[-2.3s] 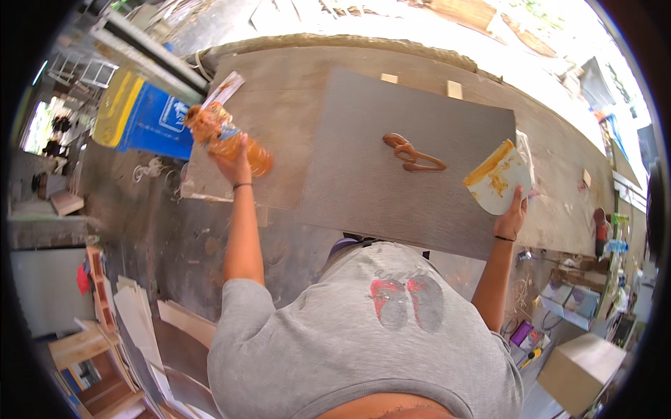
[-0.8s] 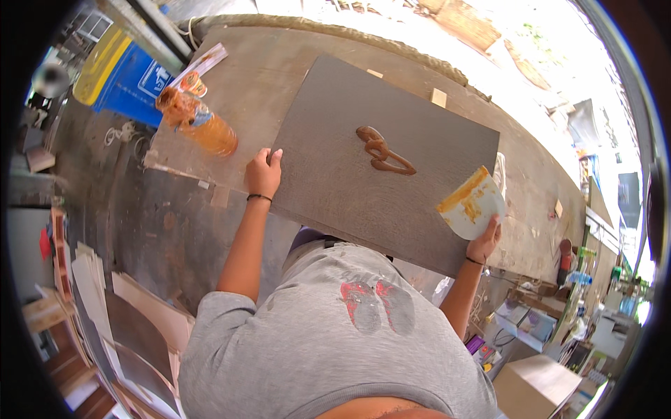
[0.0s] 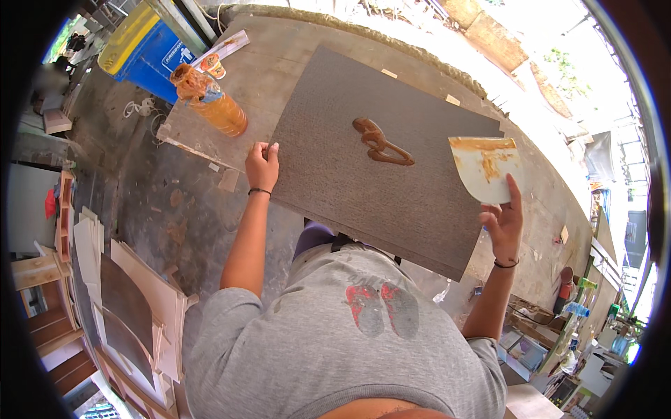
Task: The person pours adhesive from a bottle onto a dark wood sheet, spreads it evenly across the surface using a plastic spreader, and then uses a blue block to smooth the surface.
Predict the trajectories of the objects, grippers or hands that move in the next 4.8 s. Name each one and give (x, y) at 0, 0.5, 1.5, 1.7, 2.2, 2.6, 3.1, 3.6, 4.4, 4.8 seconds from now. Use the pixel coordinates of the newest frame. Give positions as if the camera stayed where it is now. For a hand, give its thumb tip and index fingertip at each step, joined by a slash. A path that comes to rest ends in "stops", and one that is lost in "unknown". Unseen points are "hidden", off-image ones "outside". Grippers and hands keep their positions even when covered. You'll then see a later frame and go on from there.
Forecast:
white plastic spreader: (486, 168) (425, 179) (308, 101) (292, 89) (373, 144) (329, 73) (365, 89) (385, 149) (410, 174) (397, 54)
left hand: (276, 145)/(269, 151) (277, 143)/(270, 150) (289, 153)/(274, 156) (294, 153)/(274, 155) unknown
right hand: (492, 203)/(502, 180) (448, 176)/(443, 171) (320, 93)/(310, 78) (302, 81)/(293, 66) (384, 137)/(378, 125) (337, 68)/(337, 54) (377, 89)/(382, 69) (402, 148)/(407, 135) (427, 172)/(431, 162) (404, 57)/(412, 49)

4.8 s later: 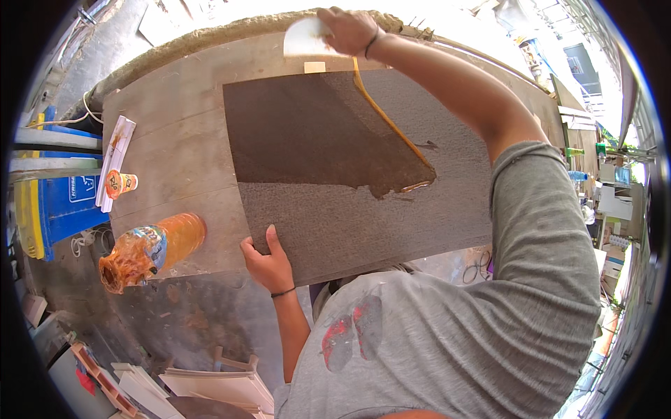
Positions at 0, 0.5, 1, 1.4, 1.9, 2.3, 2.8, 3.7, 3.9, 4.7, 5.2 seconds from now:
white plastic spreader: (310, 39) (395, 137) (398, 87) (393, 94) (431, 21) (449, 119) (424, 117) (500, 59) (440, 142) (445, 115) (491, 118)
dark wood sheet: (362, 175) (359, 169) (369, 171) (368, 169) (391, 166) (395, 164) (378, 164) (387, 164) (387, 168) (376, 171) (381, 168)
left hand: (272, 226)/(256, 239) (272, 229)/(253, 241) (264, 231)/(246, 245) (264, 233)/(246, 246) (248, 238)/(245, 246) (251, 230)/(241, 240) (264, 228)/(246, 236) (260, 227)/(243, 239) (262, 224)/(245, 235) stops
right hand: (322, 38)/(325, 23) (411, 129)/(412, 116) (423, 80)/(421, 63) (406, 88)/(407, 73) (447, 25)/(459, 14) (459, 122)/(469, 103) (435, 117)/(442, 103) (497, 61)/(511, 53) (458, 142)/(473, 127) (456, 120)/(469, 110) (495, 126)/(516, 125)

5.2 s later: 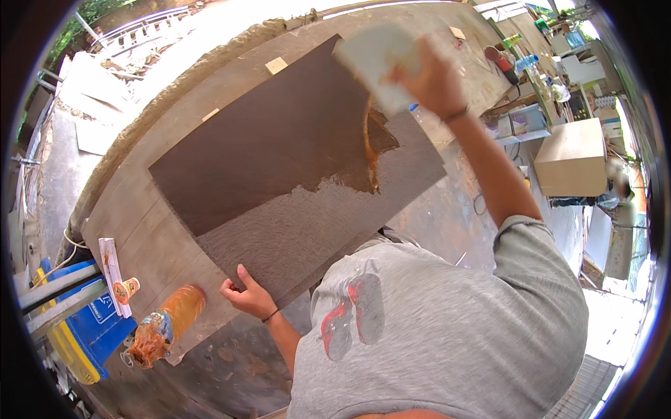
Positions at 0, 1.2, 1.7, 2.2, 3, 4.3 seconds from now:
white plastic spreader: (379, 66) (383, 136) (453, 66) (318, 131) (315, 160) (293, 180)
dark wood sheet: (299, 175) (296, 179) (306, 182) (309, 194) (309, 199) (297, 205)
left hand: (239, 266)/(234, 281) (238, 267)/(232, 282) (241, 265)/(227, 277) (260, 291)/(241, 313) (258, 299)/(262, 301) (272, 295)/(263, 289)
right hand: (387, 71)/(410, 56) (395, 137)/(407, 119) (455, 73)/(468, 63) (334, 127)/(316, 90) (349, 160)/(328, 139) (301, 194)/(301, 177)

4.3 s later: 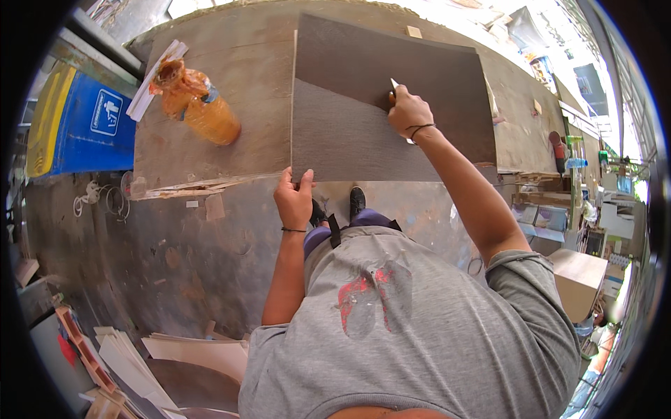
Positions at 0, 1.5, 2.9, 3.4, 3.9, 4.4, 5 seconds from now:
white plastic spreader: (395, 92) (389, 103) (298, 197) (374, 151) (338, 181) (379, 177) (407, 213)
left hand: (309, 170)/(300, 164) (309, 172)/(302, 173) (294, 118)/(293, 129) (294, 119)/(288, 129) (290, 124)/(285, 133) (285, 123)/(281, 131) (280, 124)/(276, 132)
right hand: (396, 104)/(400, 96) (400, 118)/(393, 99) (323, 206)/(300, 200) (391, 165)/(371, 148) (368, 195)/(344, 186) (407, 191)/(382, 182) (441, 215)/(415, 211)

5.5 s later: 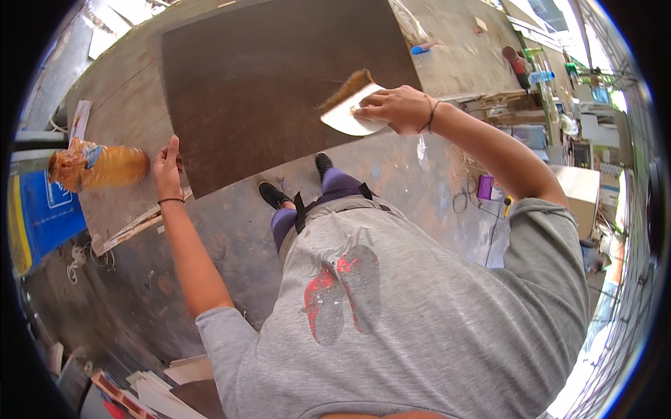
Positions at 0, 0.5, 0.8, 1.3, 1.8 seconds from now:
white plastic spreader: (353, 113) (301, 77) (298, 81) (359, 132) (370, 123)
dark wood sheet: (288, 84) (321, 87) (321, 87) (334, 96) (336, 98)
left hand: (174, 137)/(176, 149) (276, 168)/(268, 174) (403, 141)/(408, 146) (402, 125)/(411, 131) (408, 116)/(415, 121)
right hand: (388, 116)/(356, 110) (337, 72)/(305, 75) (328, 68)/(302, 75) (385, 113)/(365, 124) (388, 94)/(370, 116)

